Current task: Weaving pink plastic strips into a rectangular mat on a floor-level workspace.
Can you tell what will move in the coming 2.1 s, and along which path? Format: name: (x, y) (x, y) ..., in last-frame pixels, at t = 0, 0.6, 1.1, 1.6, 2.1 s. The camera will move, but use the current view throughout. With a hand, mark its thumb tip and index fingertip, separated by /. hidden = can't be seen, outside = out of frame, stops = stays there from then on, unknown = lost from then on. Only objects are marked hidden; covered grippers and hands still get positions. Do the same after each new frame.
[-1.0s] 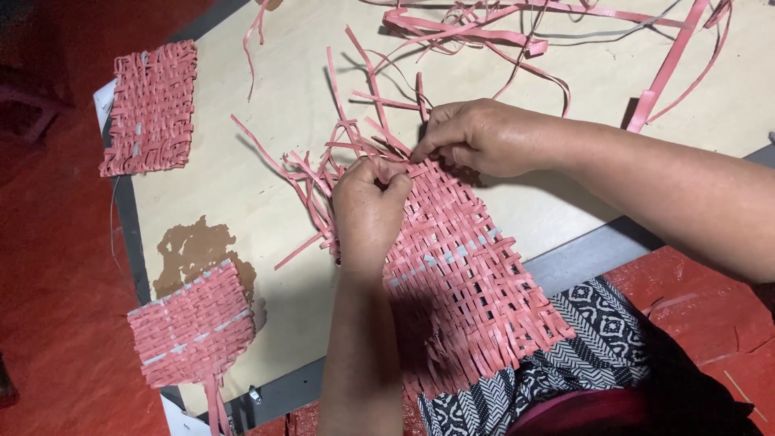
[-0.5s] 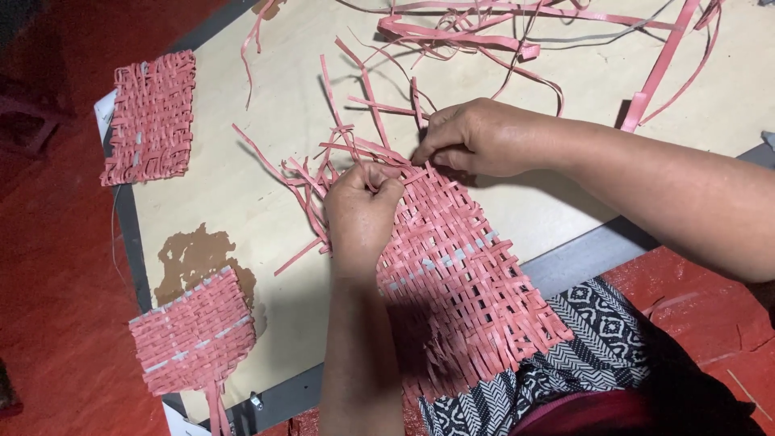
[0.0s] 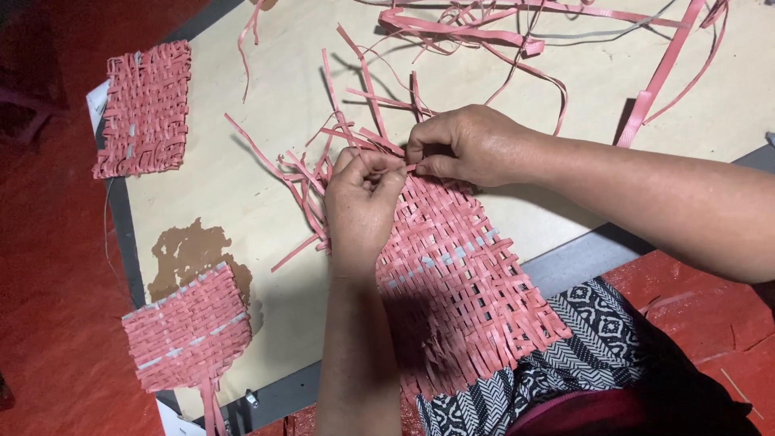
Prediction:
left hand: (398, 175)/(397, 169) (395, 173)/(394, 167) (400, 181)/(397, 177) (409, 189)/(412, 177) (397, 168)/(404, 157)
right hand: (423, 177)/(421, 169) (422, 168)/(431, 167) (416, 162)/(431, 161) (420, 160)/(434, 157) (425, 162)/(430, 158)

